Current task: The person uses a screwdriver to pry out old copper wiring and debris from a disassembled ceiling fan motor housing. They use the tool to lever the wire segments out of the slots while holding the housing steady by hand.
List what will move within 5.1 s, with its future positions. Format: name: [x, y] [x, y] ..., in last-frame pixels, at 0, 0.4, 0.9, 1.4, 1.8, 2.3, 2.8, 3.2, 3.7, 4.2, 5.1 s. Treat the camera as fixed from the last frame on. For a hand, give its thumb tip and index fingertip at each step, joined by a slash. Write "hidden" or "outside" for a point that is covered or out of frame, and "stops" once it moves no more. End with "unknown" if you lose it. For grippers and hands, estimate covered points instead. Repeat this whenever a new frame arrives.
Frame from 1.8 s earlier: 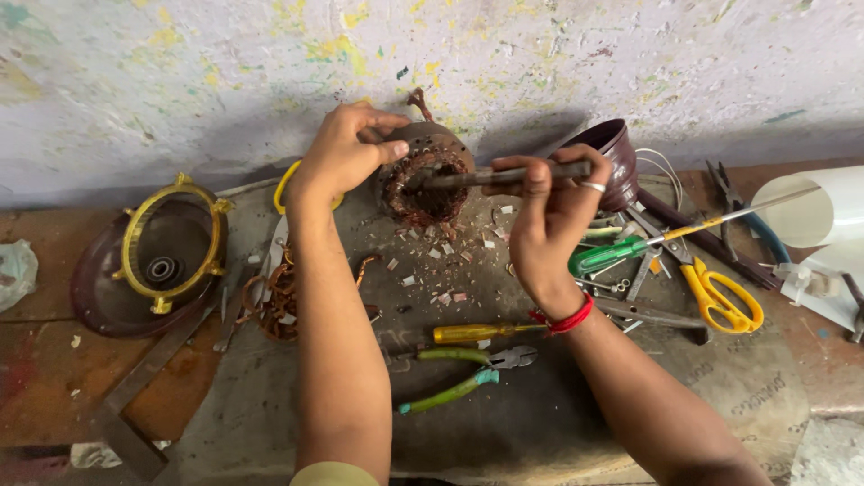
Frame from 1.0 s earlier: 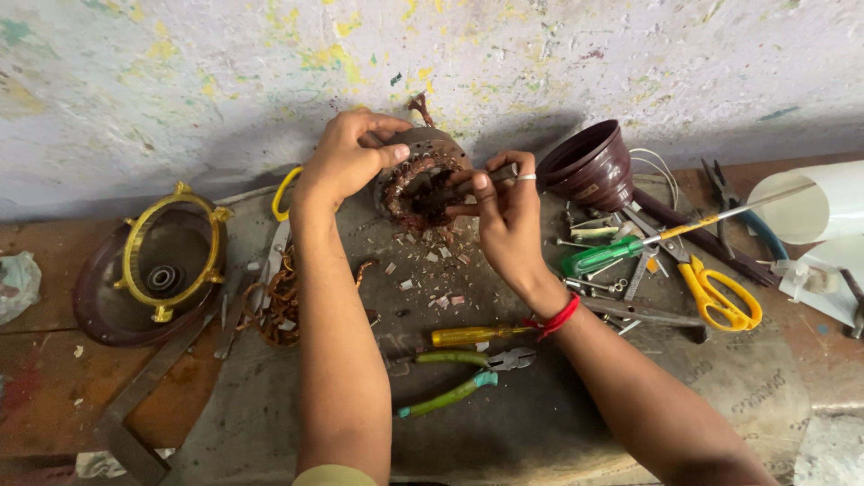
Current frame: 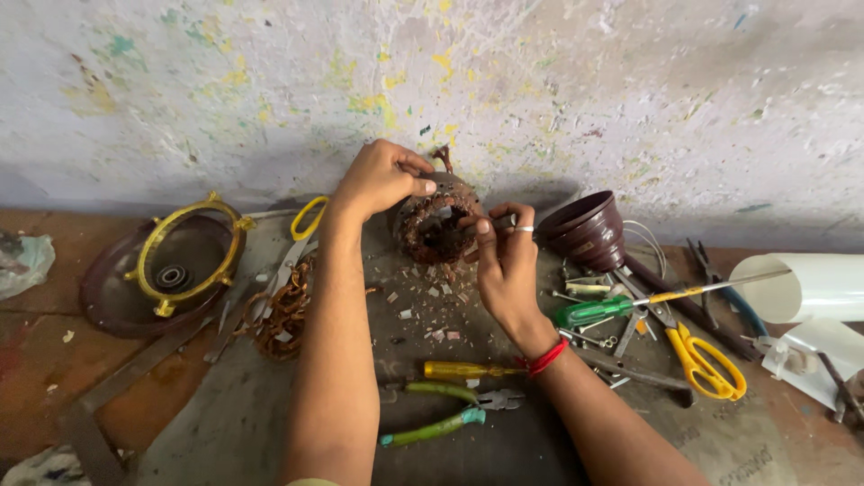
dark metal chisel rod: [483, 228] [482, 223] [485, 229] [507, 223] [510, 227] [451, 267] [456, 265] [458, 248] [446, 252] [446, 247] [508, 221]
left hand: [428, 191]/[427, 171] [433, 188]/[432, 172] [433, 186]/[433, 175] [434, 184]/[433, 176] [439, 186]/[440, 176] [457, 194]/[457, 179] [466, 195]/[456, 175] [469, 192]/[458, 180] [476, 192]/[464, 177] [477, 191]/[465, 178] [460, 192]/[452, 178]
right hand: [482, 220]/[494, 215] [473, 224]/[492, 212] [488, 219]/[502, 209] [542, 209]/[554, 207] [534, 209]/[545, 207] [455, 243]/[463, 233] [455, 248]/[471, 227] [446, 241]/[463, 222] [435, 246]/[448, 224] [439, 238]/[453, 208] [520, 196]/[542, 187]

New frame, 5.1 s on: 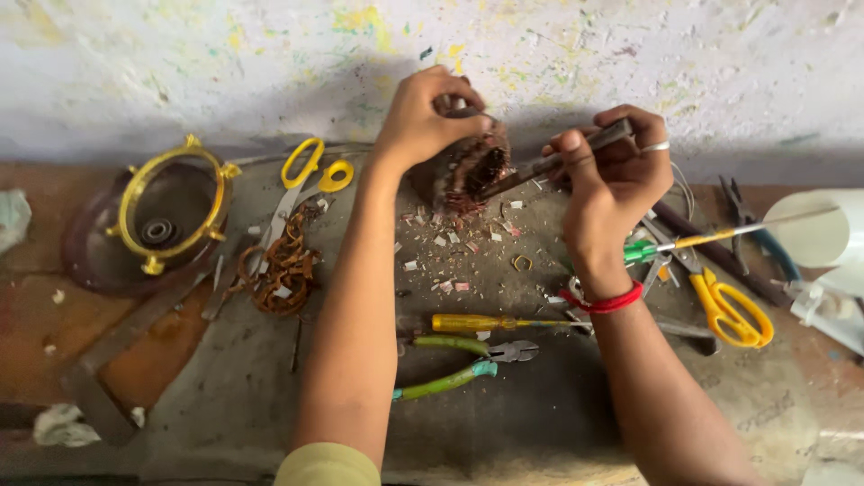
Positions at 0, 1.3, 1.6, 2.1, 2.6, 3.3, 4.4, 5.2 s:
motor stator with copper windings: [470, 165] [453, 160] stops
dark metal chisel rod: [553, 161] [550, 148] [526, 163] [522, 168] [551, 151] [553, 159] [524, 172] [514, 178]
left hand: [487, 127]/[476, 110] [450, 114]/[451, 109] [454, 114]/[454, 111] [455, 119]/[451, 115] [470, 120]/[451, 116] [463, 118]/[447, 114] [465, 115]/[453, 112] [464, 113]/[455, 108]
right hand: [571, 129]/[601, 118] [597, 123]/[609, 121] [562, 143]/[577, 133] [549, 143]/[565, 134] [605, 137]/[611, 138] [602, 131]/[603, 136] [563, 145]/[565, 146] [543, 158]/[549, 156]

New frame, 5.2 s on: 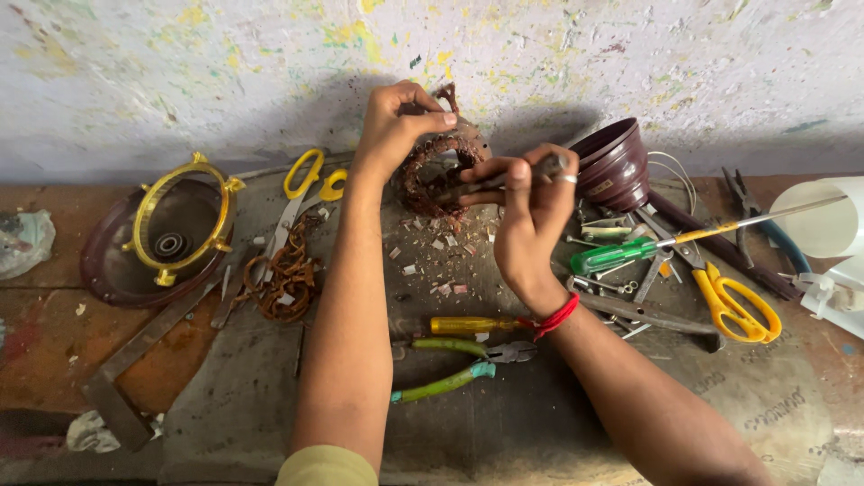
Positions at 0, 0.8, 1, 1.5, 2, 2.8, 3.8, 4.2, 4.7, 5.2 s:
motor stator with copper windings: [444, 169] [444, 169] [442, 166] [442, 167] [447, 168] [449, 168] [452, 179] [454, 180] [455, 182] [461, 179]
dark metal chisel rod: [497, 181] [485, 181] [474, 183] [465, 183] [472, 188] [481, 179] [556, 74] [526, 65] [476, 104] [500, 99]
left hand: [450, 121]/[441, 117] [456, 122]/[444, 120] [455, 122]/[445, 118] [459, 123]/[447, 118] [466, 124]/[453, 120] [471, 123]/[456, 121] [469, 146]/[472, 124] [467, 142]/[472, 118] stops
right hand: [522, 159]/[529, 157] [503, 150]/[508, 146] [482, 160]/[488, 153] [487, 159]/[493, 151] [494, 157]/[500, 148] [486, 162]/[497, 154] [602, 20]/outside [528, 9]/outside [531, 25]/[562, 1] [511, 47]/[534, 21]

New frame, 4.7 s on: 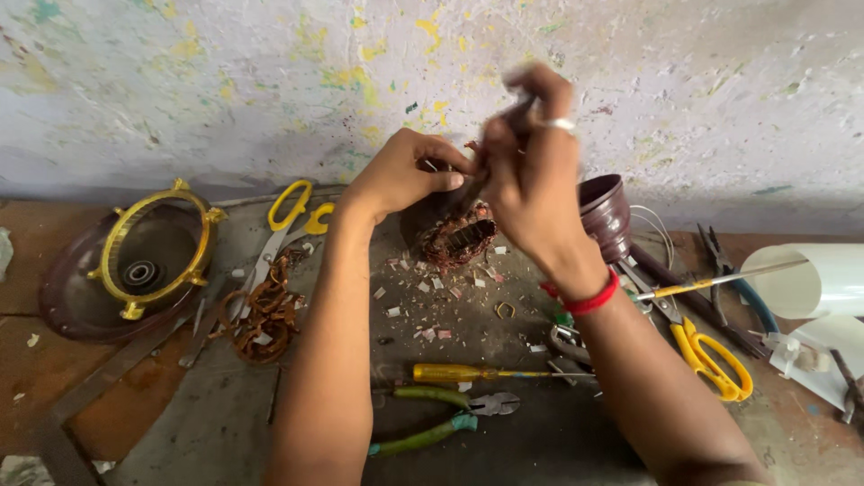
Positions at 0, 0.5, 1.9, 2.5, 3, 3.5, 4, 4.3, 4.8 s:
dark metal chisel rod: [486, 165] [508, 161] [521, 147] [494, 153] [564, 133] [485, 160] [521, 163] [523, 155] [468, 164]
right hand: [542, 100]/[572, 83] [521, 115]/[545, 96] [523, 113]/[555, 68] [500, 142]/[510, 88] [559, 105]/[611, 79] [479, 146]/[493, 105] [475, 156]/[492, 109] [523, 144]/[532, 111] [475, 154]/[481, 129]

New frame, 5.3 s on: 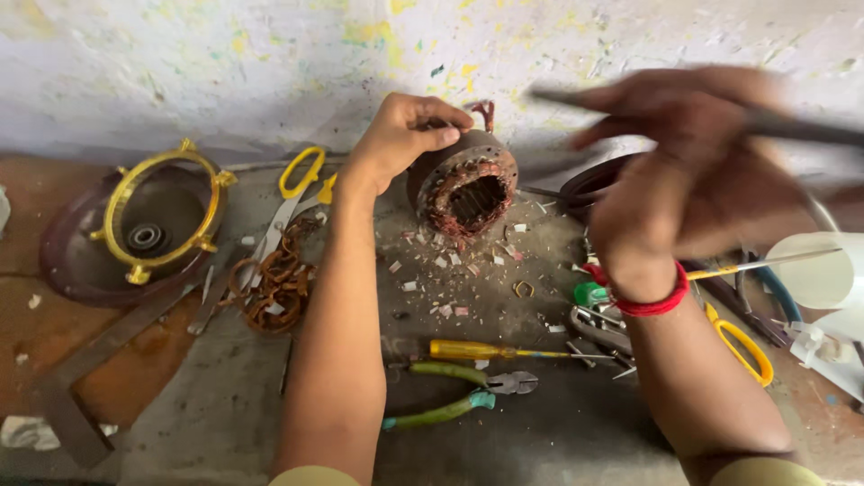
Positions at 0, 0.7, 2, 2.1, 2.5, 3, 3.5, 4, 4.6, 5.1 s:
motor stator with copper windings: [464, 185] [464, 179] [478, 196] [480, 196] [488, 197] [489, 196] [493, 193] [498, 192] stops
dark metal chisel rod: [702, 117] [711, 142] [591, 209] [580, 210] [586, 196] [560, 202] [555, 237] [550, 274] stops
yellow-handled screwdriver: [506, 352] [506, 352] [506, 352] [506, 352] [506, 352] [506, 352] [506, 352] [501, 345] [505, 340] [674, 105]
left hand: [459, 140]/[466, 122] [455, 130]/[465, 117] [486, 173]/[503, 140] [491, 177]/[510, 140] [507, 178]/[525, 141] [512, 162]/[522, 125] [510, 165]/[510, 133] [517, 174]/[523, 131] [501, 165]/[526, 140] [499, 158]/[517, 141]
right hand: [602, 122]/[640, 81] [556, 184]/[576, 151] [581, 208]/[587, 162] [573, 208]/[577, 160] [569, 199]/[582, 150] [556, 209]/[551, 176] [471, 319]/[465, 295] [461, 355]/[443, 333] [462, 348]/[438, 315] [743, 47]/outside

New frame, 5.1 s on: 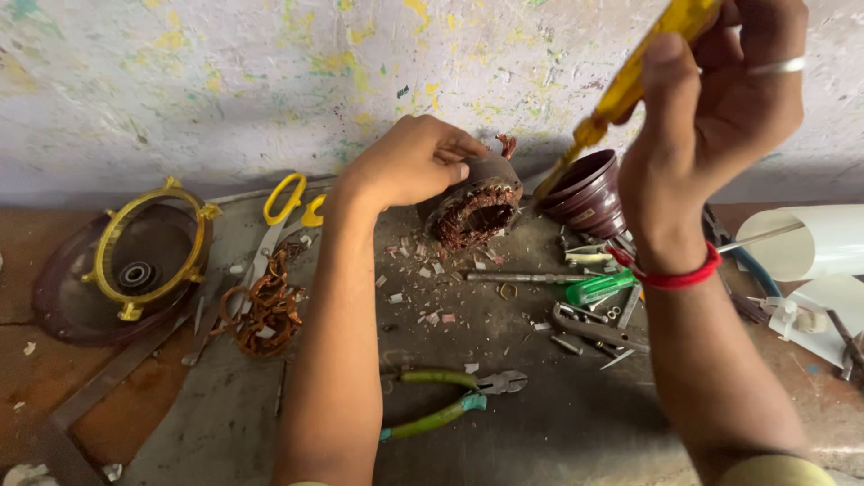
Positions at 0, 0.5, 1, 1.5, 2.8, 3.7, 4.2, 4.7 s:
motor stator with copper windings: [473, 201] [475, 204] [473, 204] [471, 205] [449, 212] stops
yellow-handled screwdriver: [607, 111] [539, 112] [548, 111] [536, 113] [589, 99] [511, 127] [557, 113] [536, 116]
left hand: [465, 172]/[482, 154] [471, 191]/[480, 169] [472, 189]/[480, 161] [480, 151]/[488, 133] [469, 154]/[475, 140] [461, 153]/[470, 145] [454, 155]/[461, 145] [453, 156]/[460, 148]
right hand: [661, 54]/[702, 3] [574, 55]/[603, 33] [577, 44]/[611, 31] [557, 47]/[597, 24] [526, 95]/[618, 40] [512, 117]/[577, 59] [562, 101]/[657, 65] [537, 98]/[618, 57]

